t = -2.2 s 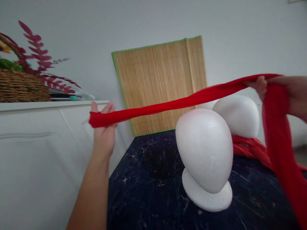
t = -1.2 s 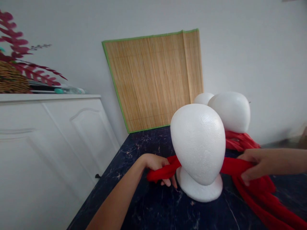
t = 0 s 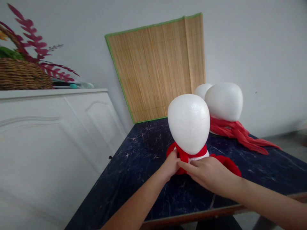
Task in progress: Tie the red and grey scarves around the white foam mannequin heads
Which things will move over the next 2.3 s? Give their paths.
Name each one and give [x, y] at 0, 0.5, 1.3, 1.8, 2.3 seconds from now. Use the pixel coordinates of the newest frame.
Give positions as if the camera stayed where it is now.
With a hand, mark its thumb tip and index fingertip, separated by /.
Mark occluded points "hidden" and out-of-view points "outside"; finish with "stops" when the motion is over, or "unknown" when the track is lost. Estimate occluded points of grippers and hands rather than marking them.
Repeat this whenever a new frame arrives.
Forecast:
bright red scarf: [186, 157] [194, 164] [195, 173] [196, 177] [199, 175]
left hand: [192, 161]/[192, 148] [180, 158]/[182, 154] [182, 165]/[181, 167] unknown
right hand: [192, 171]/[182, 167] [206, 160]/[206, 162] [198, 162]/[202, 162] [203, 159]/[203, 158] [203, 160]/[202, 158]

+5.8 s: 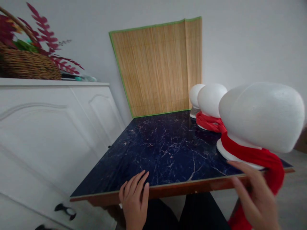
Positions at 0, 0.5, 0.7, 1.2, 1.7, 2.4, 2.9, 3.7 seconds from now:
right hand: [234, 180]/[233, 164] [209, 181]/[204, 170] stops

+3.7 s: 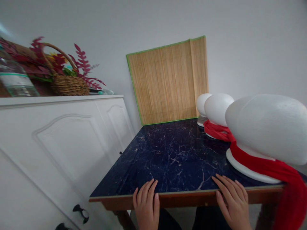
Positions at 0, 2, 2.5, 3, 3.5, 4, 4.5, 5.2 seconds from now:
bright red scarf: [276, 169] [276, 169] [195, 156] [192, 153] [189, 151] [186, 154] [187, 156] [177, 154]
white foam mannequin head: [269, 132] [262, 131] [185, 115] [178, 121] stops
right hand: [219, 192]/[214, 179] [257, 153]/[257, 143] [179, 132]/[185, 123] unknown

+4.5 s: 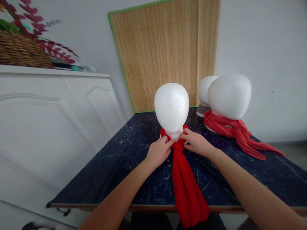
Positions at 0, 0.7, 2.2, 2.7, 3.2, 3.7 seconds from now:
bright red scarf: [179, 157] [168, 152] [195, 145] stops
white foam mannequin head: [172, 110] [172, 110] [170, 111] [152, 108] [118, 105] [118, 109]
left hand: [169, 148]/[174, 142] [159, 149]/[162, 147] [160, 138]/[160, 128] [155, 130]/[137, 120] [127, 118]/[121, 114] [126, 125]/[119, 123]
right hand: [186, 145]/[179, 141] [195, 138]/[193, 132] [185, 132]/[183, 126] [161, 161]/[157, 143] [160, 166]/[155, 151] [160, 166]/[156, 152]

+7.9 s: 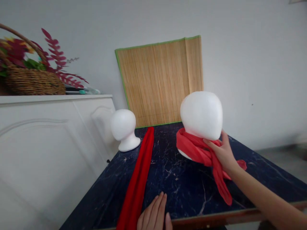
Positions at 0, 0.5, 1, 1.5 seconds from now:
white foam mannequin head: [201, 118] [179, 134] [182, 134] [182, 134]
coral red scarf: [206, 153] [189, 173] [193, 173] [169, 171]
right hand: [205, 139]/[215, 128] [194, 160]/[197, 149] [193, 155]/[197, 156] [198, 132]/[199, 132]

